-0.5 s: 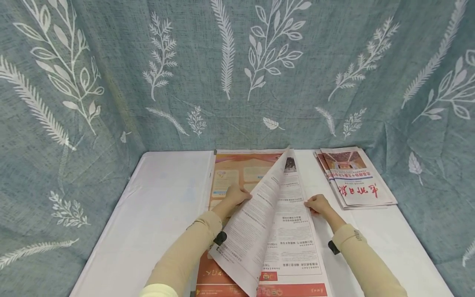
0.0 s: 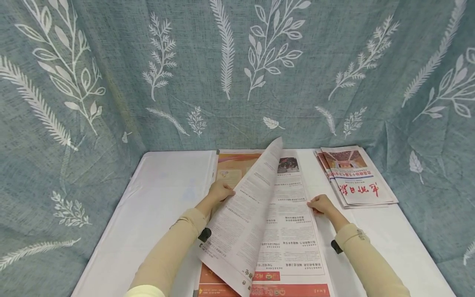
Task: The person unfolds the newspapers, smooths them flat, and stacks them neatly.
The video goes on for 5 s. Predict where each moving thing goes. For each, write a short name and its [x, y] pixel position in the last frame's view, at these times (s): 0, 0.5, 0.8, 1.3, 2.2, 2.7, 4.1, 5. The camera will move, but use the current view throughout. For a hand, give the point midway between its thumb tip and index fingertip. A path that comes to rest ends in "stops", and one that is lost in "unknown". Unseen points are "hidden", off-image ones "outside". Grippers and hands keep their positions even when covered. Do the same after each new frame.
newspaper with orange back page: [258, 213] [257, 214] [255, 214] [252, 212] [246, 211] [241, 212] [234, 211] [233, 211]
left hand: [225, 191] [210, 194] [203, 195] [190, 196] [169, 200] [156, 201] [114, 209] [112, 216]
right hand: [296, 203] [299, 205] [300, 205] [303, 204] [308, 205] [314, 205] [325, 205] [323, 203]

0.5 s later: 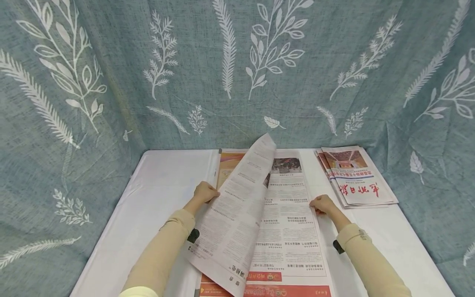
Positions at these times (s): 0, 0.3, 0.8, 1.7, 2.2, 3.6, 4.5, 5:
newspaper with orange back page: [257, 213] [255, 213] [252, 211] [246, 210] [241, 211] [234, 211] stops
left hand: [211, 193] [203, 194] [191, 194] [169, 199] [156, 200] [114, 207] [113, 214] [125, 209]
right hand: [299, 204] [301, 205] [303, 203] [309, 205] [314, 205] [325, 205] [323, 203] [323, 199]

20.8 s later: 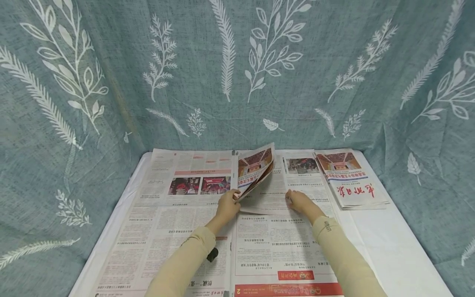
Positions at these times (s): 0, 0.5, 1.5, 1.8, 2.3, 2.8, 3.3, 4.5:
folded newspaper with red masthead: [258, 180] [252, 180] [241, 179] [240, 180] [238, 182] [240, 183] [240, 183] [245, 184]
left hand: [230, 197] [222, 192] [192, 185] [188, 185] [184, 195] [184, 200] [185, 201] [189, 203]

